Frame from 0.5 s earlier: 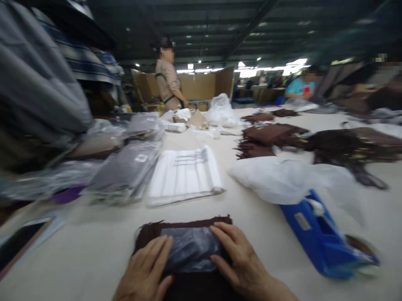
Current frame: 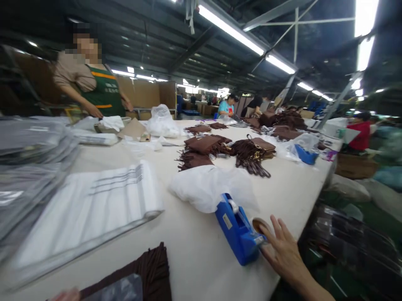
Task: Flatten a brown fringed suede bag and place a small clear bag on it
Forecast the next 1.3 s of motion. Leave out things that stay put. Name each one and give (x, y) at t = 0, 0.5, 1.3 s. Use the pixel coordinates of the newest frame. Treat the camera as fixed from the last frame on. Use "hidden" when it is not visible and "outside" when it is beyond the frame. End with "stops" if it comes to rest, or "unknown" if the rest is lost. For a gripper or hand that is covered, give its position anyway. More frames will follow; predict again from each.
flat translucent packaging bag with printed text: (91, 213) (91, 213) (104, 194)

